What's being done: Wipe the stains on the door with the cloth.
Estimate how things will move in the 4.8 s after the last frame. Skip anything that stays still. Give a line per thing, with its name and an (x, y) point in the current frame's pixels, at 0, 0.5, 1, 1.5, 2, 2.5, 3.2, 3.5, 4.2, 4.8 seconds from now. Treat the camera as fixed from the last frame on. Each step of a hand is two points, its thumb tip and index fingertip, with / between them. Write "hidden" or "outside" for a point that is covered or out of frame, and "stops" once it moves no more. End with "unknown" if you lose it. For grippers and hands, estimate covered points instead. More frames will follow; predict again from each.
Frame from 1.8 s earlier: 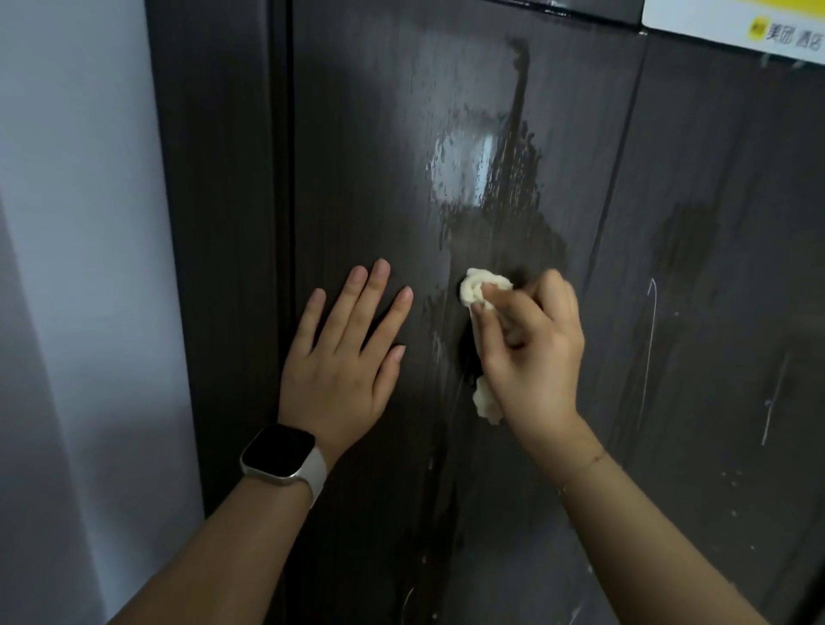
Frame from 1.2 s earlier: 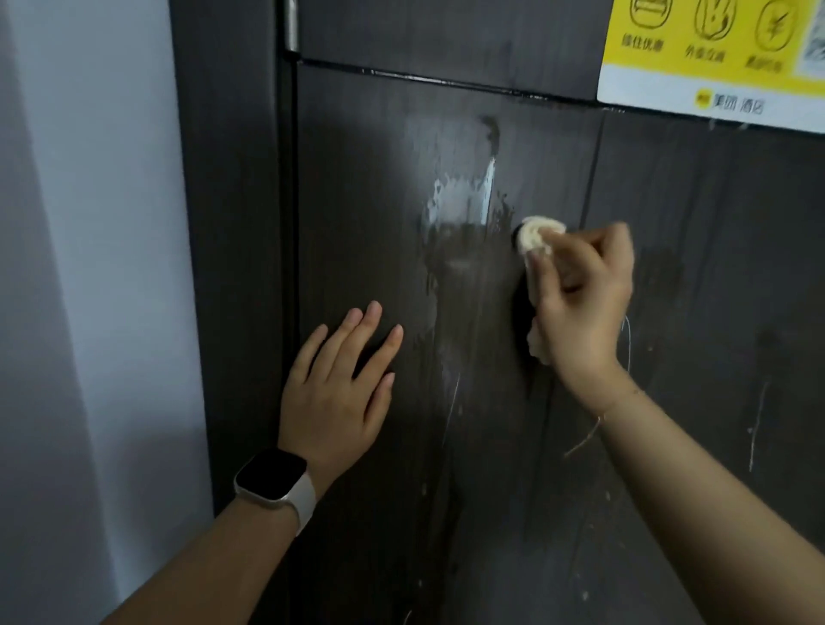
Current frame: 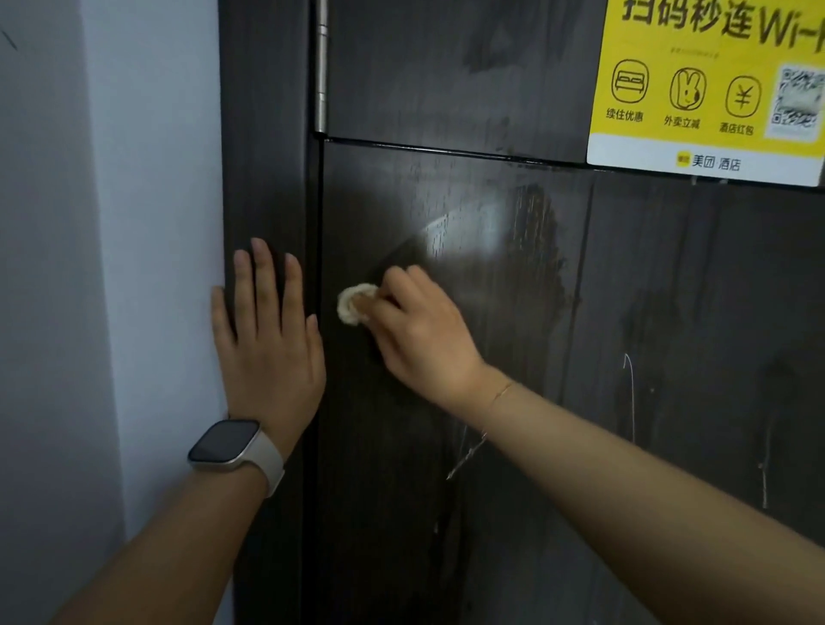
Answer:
crumpled white cloth: (356, 304) (356, 243) (398, 178) (397, 117) (330, 268) (322, 387) (372, 350) (362, 495) (448, 476) (458, 446)
left hand: (308, 312)/(278, 253) (307, 314)/(279, 253) (310, 321)/(280, 256) (310, 323)/(283, 260) (291, 322)/(272, 264) (288, 330)/(268, 272) (284, 331)/(267, 274) (302, 353)/(286, 297) (304, 442)/(274, 404) (301, 441)/(275, 402)
right hand: (375, 309)/(372, 298) (376, 246)/(377, 237) (405, 185)/(411, 179) (400, 134)/(403, 129) (345, 271)/(340, 255) (336, 383)/(327, 368) (385, 353)/(383, 346) (377, 503)/(362, 482) (455, 487)/(447, 465) (456, 467)/(458, 449)

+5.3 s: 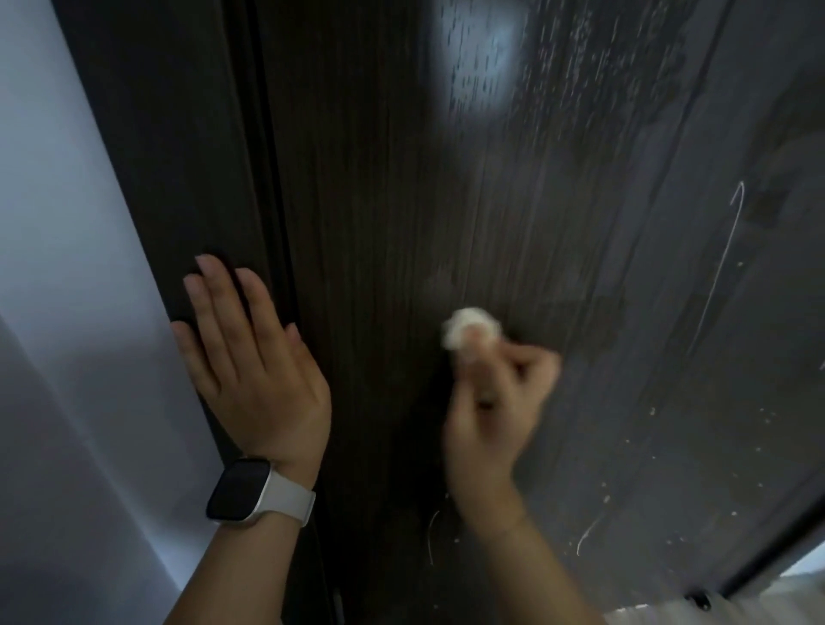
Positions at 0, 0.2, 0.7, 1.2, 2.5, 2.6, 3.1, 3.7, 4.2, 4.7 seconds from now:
crumpled white cloth: (470, 331) (552, 297) (559, 325) (539, 317) (478, 293) (487, 309) (513, 344) (454, 437) (453, 450) (444, 477)
left hand: (279, 319)/(229, 269) (279, 320)/(228, 269) (280, 321)/(228, 271) (277, 319)/(224, 271) (279, 324)/(227, 270) (279, 320)/(226, 267) (387, 488)/(391, 396) (391, 521)/(369, 453) (398, 553)/(364, 496) (389, 548)/(368, 496)
right hand: (476, 354)/(482, 324) (549, 324)/(559, 298) (562, 341)/(560, 323) (539, 334)/(540, 315) (495, 305)/(480, 283) (499, 323)/(490, 303) (530, 361)/(512, 339) (477, 442)/(454, 421) (468, 458)/(457, 444) (460, 489)/(447, 473)

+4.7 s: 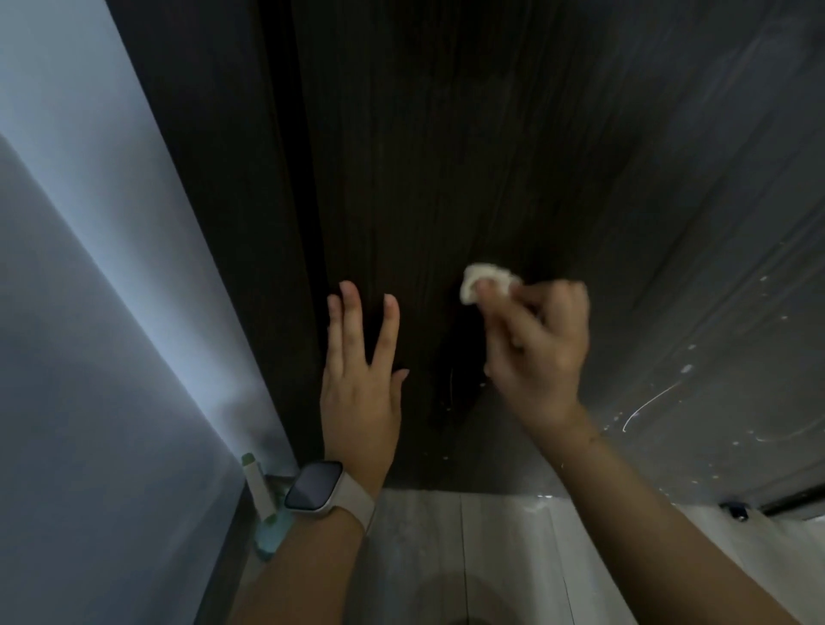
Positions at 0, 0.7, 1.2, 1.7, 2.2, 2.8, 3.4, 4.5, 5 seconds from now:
crumpled white cloth: (486, 283) (445, 383) (433, 410) (443, 424) (442, 421) (518, 367) (581, 257) (439, 328) (409, 169)
left hand: (403, 370)/(383, 290) (398, 365)/(379, 290) (402, 362)/(380, 289) (401, 360)/(381, 291) (400, 363)/(379, 292) (413, 371)/(383, 293) (406, 355)/(378, 286) (313, 347)/(247, 289) (309, 341)/(249, 291)
right hand: (504, 302)/(491, 279) (457, 392)/(441, 371) (446, 413)/(431, 398) (454, 420)/(439, 411) (452, 422)/(430, 405) (533, 363)/(512, 350) (612, 253)/(584, 235) (457, 333)/(434, 315) (430, 182)/(411, 165)

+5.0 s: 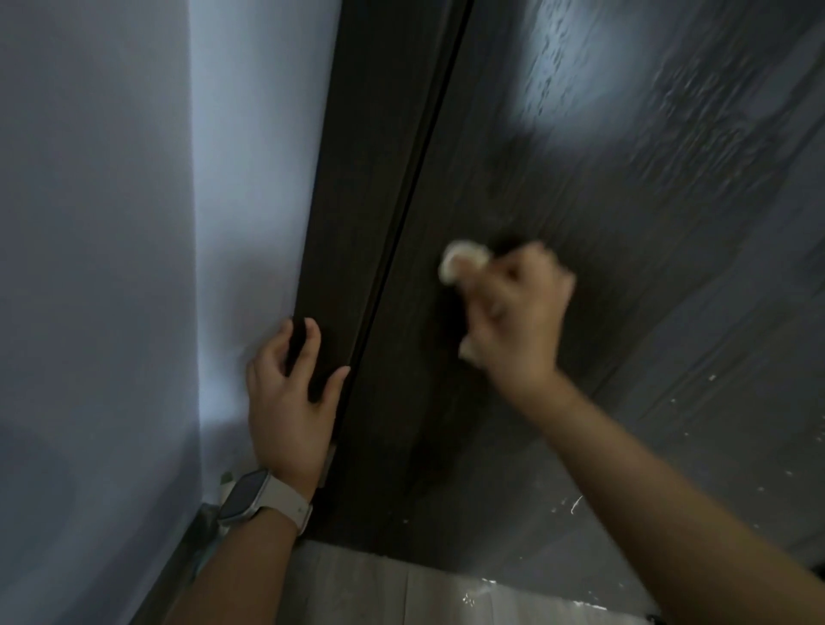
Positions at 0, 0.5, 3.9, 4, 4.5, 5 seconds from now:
crumpled white cloth: (463, 263) (444, 214) (455, 493) (488, 458) (441, 445) (395, 444)
left hand: (343, 371)/(311, 320) (342, 369)/(310, 318) (351, 427)/(306, 372) (351, 426)/(308, 370) (344, 431)/(310, 369) (340, 421)/(309, 369)
right hand: (475, 275)/(465, 261) (457, 226)/(449, 212) (465, 504)/(464, 489) (491, 470)/(475, 461) (441, 457)/(443, 439) (407, 450)/(406, 435)

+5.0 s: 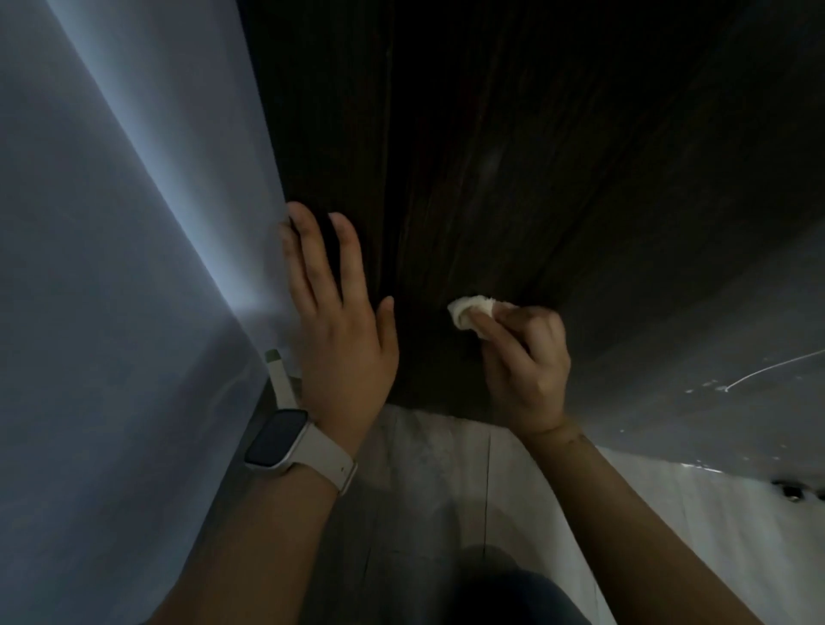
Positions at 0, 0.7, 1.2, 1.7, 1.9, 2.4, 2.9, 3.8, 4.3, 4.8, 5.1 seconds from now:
crumpled white cloth: (472, 313) (742, 282) hidden hidden hidden hidden hidden hidden hidden hidden hidden
left hand: (390, 286)/(327, 209) (526, 333)/(547, 230) unknown
right hand: (489, 320)/(487, 301) (763, 311)/(770, 272) unknown

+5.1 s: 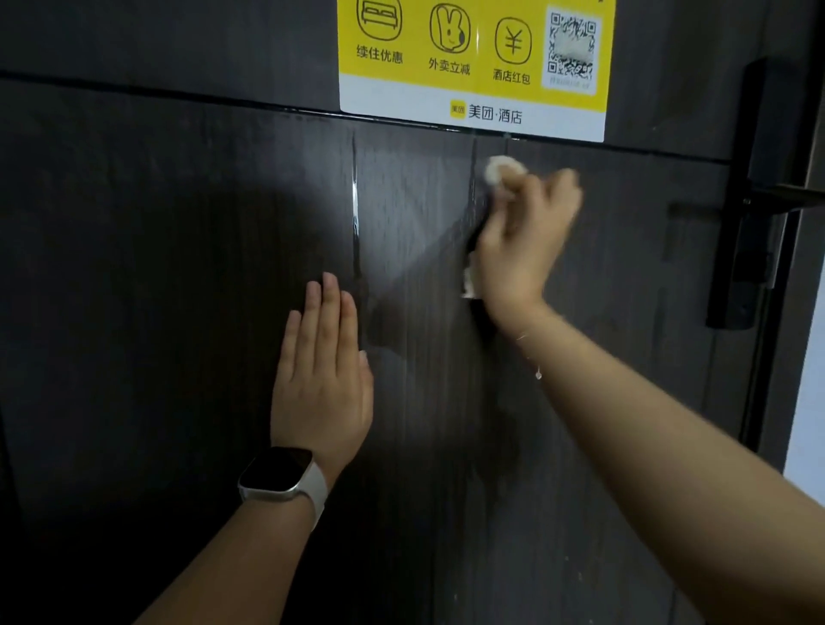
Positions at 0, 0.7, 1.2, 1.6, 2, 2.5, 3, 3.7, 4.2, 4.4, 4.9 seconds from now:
crumpled white cloth: (504, 177) (439, 144) (382, 127) (573, 151) (314, 114) (304, 206) (310, 449) (436, 382) outside (462, 478) (443, 549)
left hand: (357, 347)/(336, 287) (352, 347)/(333, 291) (352, 346)/(333, 292) (352, 340)/(338, 291) (253, 291)/(229, 232) (239, 294)/(220, 231) (222, 299)/(216, 232) (274, 303)/(252, 244) (402, 604)/(377, 533) (401, 618)/(377, 534) outside/(360, 565)
right hand: (505, 205)/(498, 193) (454, 151)/(453, 147) (406, 152)/(404, 142) (586, 160)/(581, 161) (330, 111)/(329, 116) (315, 194)/(310, 201) (318, 436)/(320, 430) (456, 384)/(436, 370) (479, 621)/(476, 615) (479, 483)/(462, 474) (461, 552)/(445, 539)

